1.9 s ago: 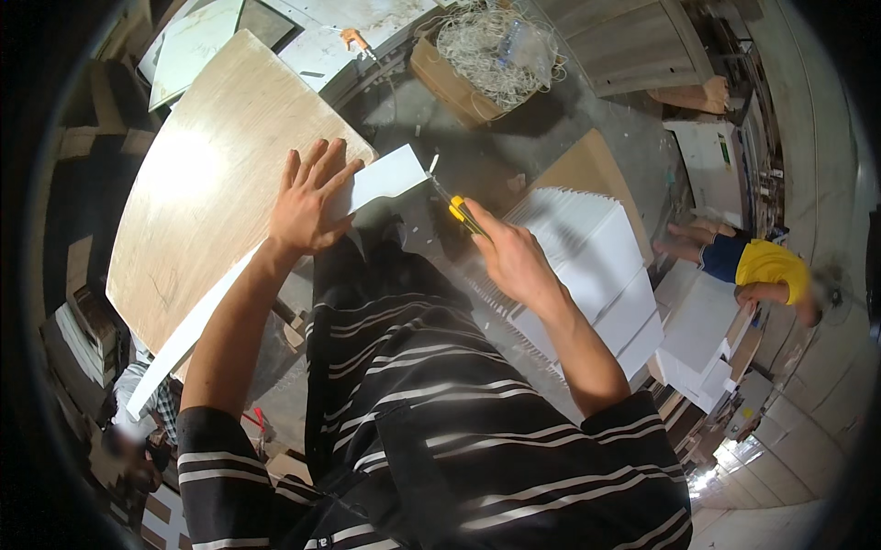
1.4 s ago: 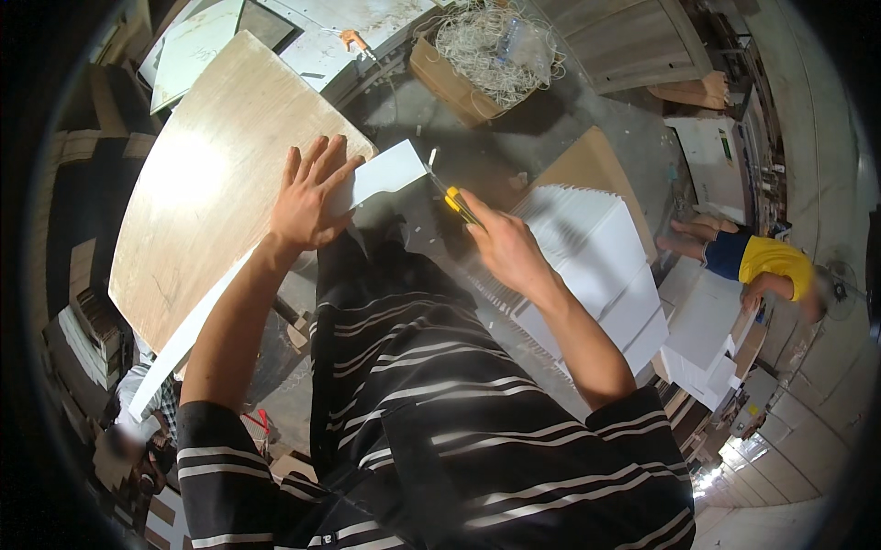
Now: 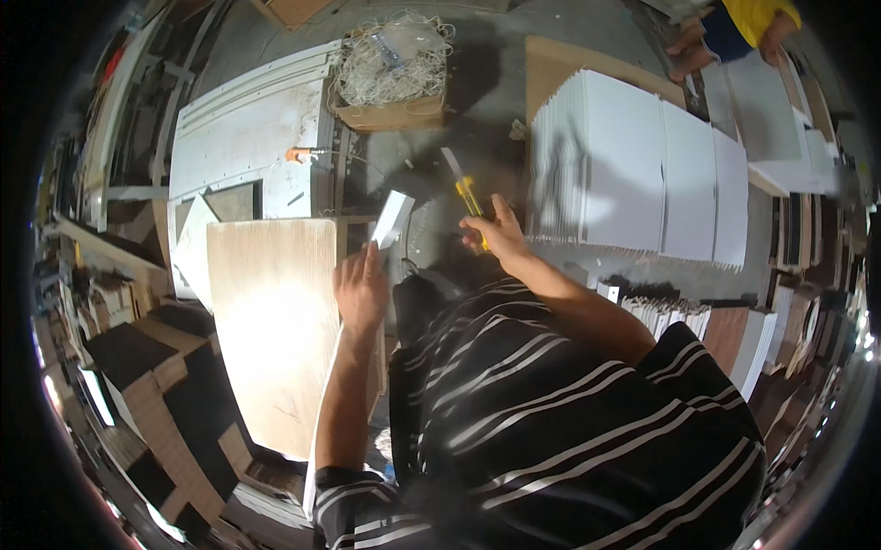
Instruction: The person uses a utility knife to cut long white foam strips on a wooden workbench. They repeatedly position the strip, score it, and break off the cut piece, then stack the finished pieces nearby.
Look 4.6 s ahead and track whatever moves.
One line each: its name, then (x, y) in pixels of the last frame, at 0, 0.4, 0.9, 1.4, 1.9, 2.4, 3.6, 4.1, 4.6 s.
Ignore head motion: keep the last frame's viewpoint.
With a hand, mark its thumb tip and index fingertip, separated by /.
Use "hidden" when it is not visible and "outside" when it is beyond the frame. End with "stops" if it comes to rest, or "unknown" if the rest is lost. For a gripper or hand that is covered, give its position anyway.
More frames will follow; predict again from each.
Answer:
long white strip with holes: (339, 337) (350, 346) (361, 349) (333, 342) (257, 312) (223, 329) (228, 341) stops
yellow utility knife: (469, 201) (474, 183) (459, 192) (585, 232) (518, 269) (437, 370) (446, 390) (443, 389) (424, 388)
left hand: (373, 269)/(369, 241) (389, 272)/(389, 257) (414, 268)/(408, 271) (523, 264)/(516, 259) (445, 306)/(441, 293) (407, 368)/(407, 361) (394, 378)/(401, 368) (395, 384)/(402, 373) (400, 388)/(406, 380)
right hand: (463, 216)/(474, 204) (454, 210)/(460, 198) (455, 225)/(471, 220) (573, 241)/(577, 243) (508, 283)/(516, 284) (420, 367)/(422, 362) (459, 399)/(448, 385) (456, 395)/(444, 385) (440, 394)/(425, 384)

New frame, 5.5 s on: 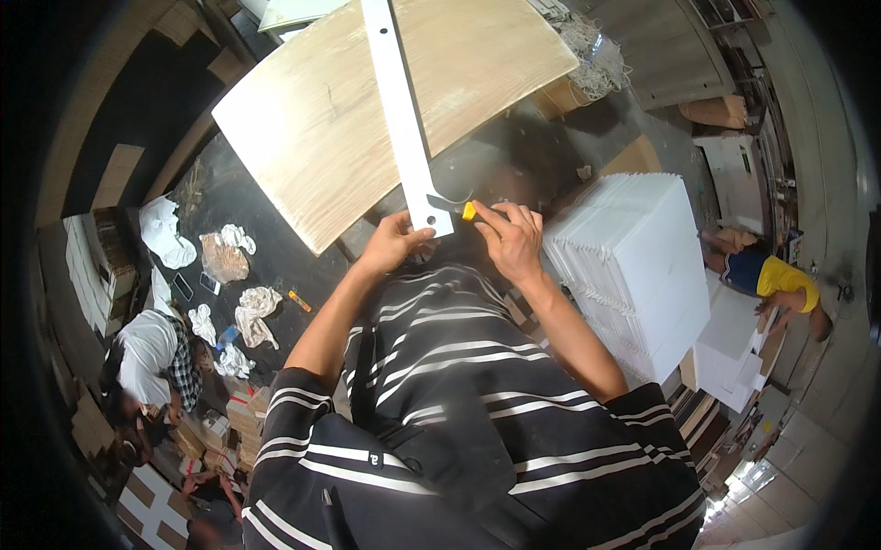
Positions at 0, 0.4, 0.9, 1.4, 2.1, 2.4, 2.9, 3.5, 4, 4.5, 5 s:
long white strip with holes: (377, 14) (377, 14) (373, 14) (373, 10) (374, 13) (372, 19) (368, 56) (365, 80) (372, 141) (353, 212) (333, 193)
yellow utility knife: (469, 212) (464, 201) (453, 198) (453, 194) (429, 151) (412, 118) (392, 65) (405, 27) (448, 14) (492, 29) (521, 51)
left hand: (432, 230)/(432, 223) (432, 233)/(434, 226) (428, 228)/(426, 221) (430, 213)/(426, 210) (430, 216)/(427, 211) (418, 230)/(417, 221) (376, 275)/(377, 270) (333, 343)/(331, 344) (302, 415)/(302, 415) (259, 433)/(259, 434) (302, 221)/(291, 190)
right hand: (481, 226)/(476, 204) (477, 213)/(467, 192) (466, 211)/(460, 190) (465, 209)/(459, 188) (442, 165)/(435, 143) (422, 131)/(420, 111) (396, 78)/(399, 61) (406, 38)/(410, 26) (445, 22)/(453, 12) (489, 38)/(498, 28) (515, 60)/(525, 51)

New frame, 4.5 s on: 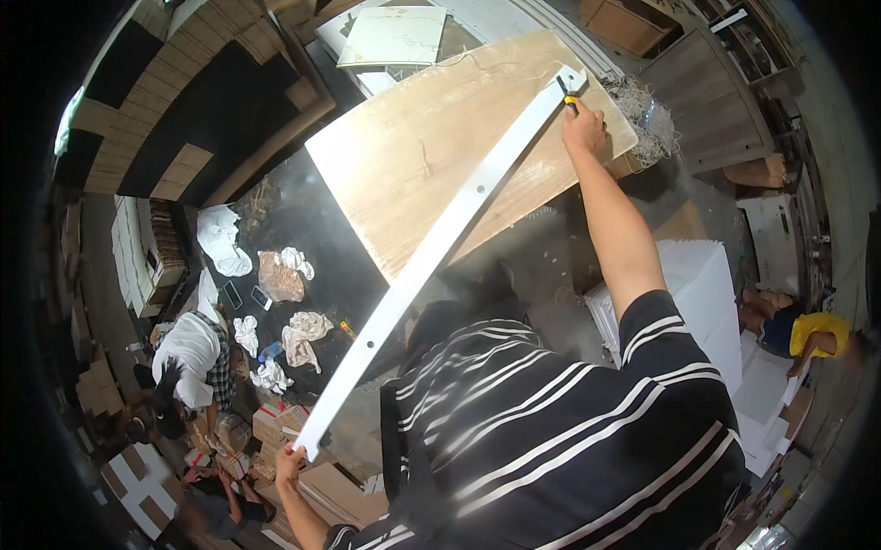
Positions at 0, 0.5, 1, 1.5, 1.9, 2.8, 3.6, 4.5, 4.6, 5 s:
long white strip with holes: (425, 258) (424, 246) (409, 252) (443, 219) (474, 193) (453, 215) (489, 185) (486, 187) (484, 189) (557, 138)
yellow utility knife: (570, 102) (595, 126) (588, 132) (586, 136) (584, 139) (554, 175) (565, 164) (572, 164) (574, 165) (580, 162)
left hand: (301, 447)/(300, 448) (390, 266)/(385, 237) (466, 232)/(486, 208) (512, 193)/(527, 169) (535, 176)/(552, 155) (508, 196)/(520, 176) (545, 167)/(557, 142) (540, 161)/(558, 140) stops
right hand: (568, 111)/(575, 100) (590, 135)/(598, 126) (584, 142)/(592, 132) (583, 149)/(592, 135) (580, 153)/(590, 142) (554, 191)/(561, 173) (559, 179)/(573, 163) (569, 178)/(579, 164) (569, 178)/(580, 164) (580, 177)/(589, 162)

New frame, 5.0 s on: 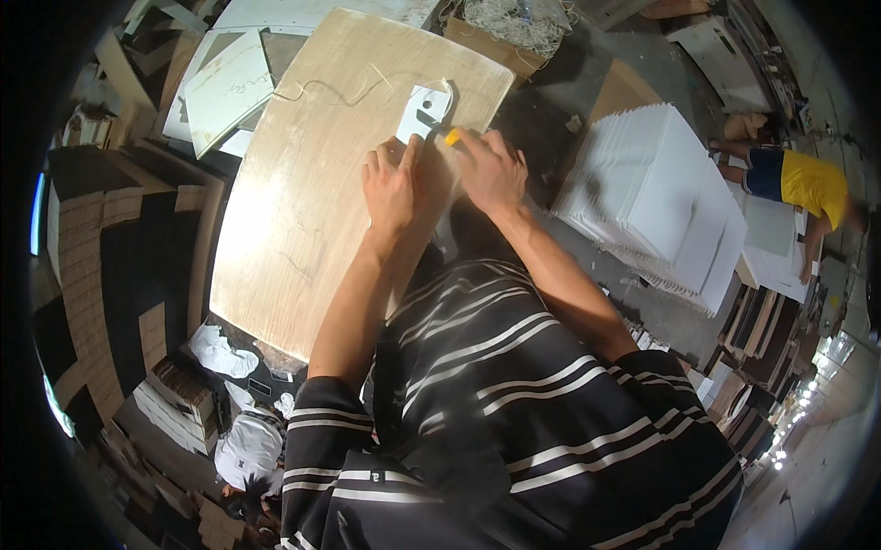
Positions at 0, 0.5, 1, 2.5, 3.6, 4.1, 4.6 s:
long white strip with holes: (413, 126) (418, 125) (402, 205) (418, 203) (420, 184) (400, 219) (389, 262)
yellow utility knife: (453, 137) (462, 112) (513, 104) (545, 76) (549, 106) (540, 126) (551, 127)
left hand: (407, 167)/(415, 136) (418, 170)/(420, 138) (461, 145)/(467, 117) (477, 123)/(483, 93) (477, 124)/(485, 91) (452, 158)/(437, 119) (434, 197)/(413, 160)
right hand: (461, 155)/(463, 132) (471, 130)/(473, 106) (518, 120)/(522, 100) (550, 73)/(559, 87) (544, 81)/(530, 93) (530, 96)/(525, 83) (521, 80)/(509, 65)

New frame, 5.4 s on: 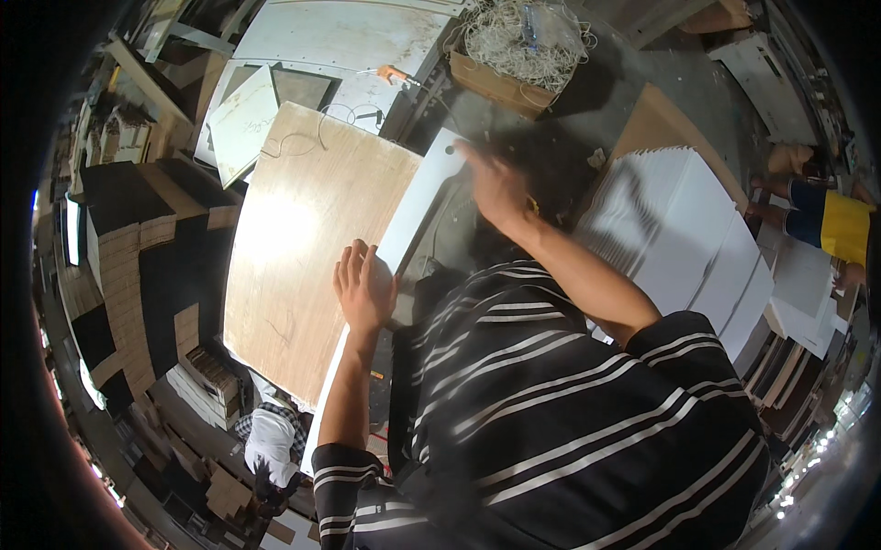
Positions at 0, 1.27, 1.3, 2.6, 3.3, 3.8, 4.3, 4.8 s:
long white strip with holes: (343, 338) (344, 338) (344, 338) (367, 317) (357, 338) (353, 341) stops
left hand: (391, 276)/(372, 245) (392, 277)/(373, 245) (392, 277)/(373, 245) (384, 303)/(364, 267) (368, 344)/(346, 315) (361, 347)/(344, 317) stops
right hand: (480, 169)/(461, 145) (480, 157)/(471, 136) (478, 161)/(469, 139) (464, 180)/(450, 155) (419, 269)/(397, 245) (458, 217)/(455, 197) (455, 192)/(448, 164) (405, 283)/(388, 267)

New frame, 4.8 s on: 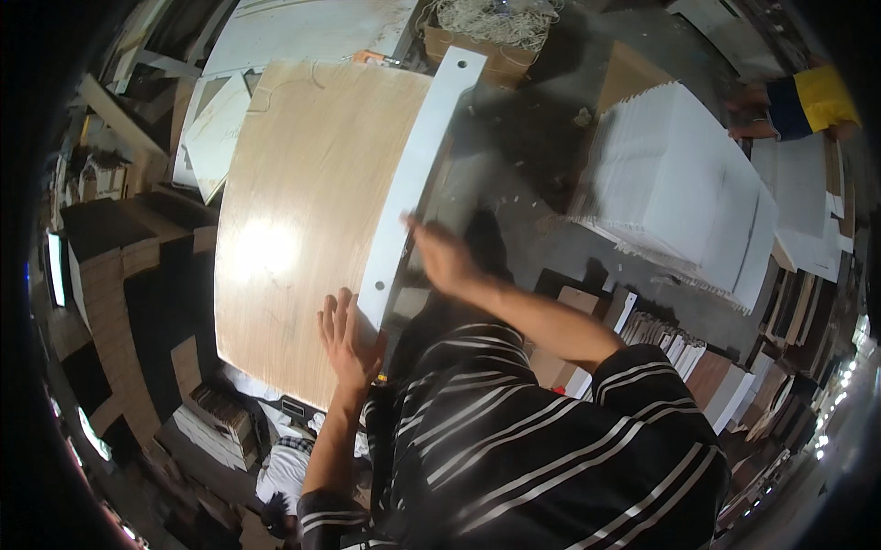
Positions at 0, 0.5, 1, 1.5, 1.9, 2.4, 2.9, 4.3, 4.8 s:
long white strip with holes: (366, 330) (368, 323) (408, 205) (407, 210) (415, 220) (415, 211) (407, 214) (419, 190) (402, 207)
left hand: (377, 332)/(353, 296) (381, 327)/(353, 291) (423, 207)/(397, 165) (408, 254)/(378, 214) (376, 381)/(350, 348) (377, 377)/(352, 346) (360, 358)/(354, 334) (337, 426)/(340, 420) (341, 364)/(323, 347)
right hand: (422, 239)/(401, 217) (419, 295)/(390, 277) (499, 189)/(494, 165) (486, 88)/(472, 62) (476, 89)/(457, 67) (452, 177)/(430, 151) (415, 260)/(390, 238) (383, 426)/(356, 424) (485, 204)/(484, 180)

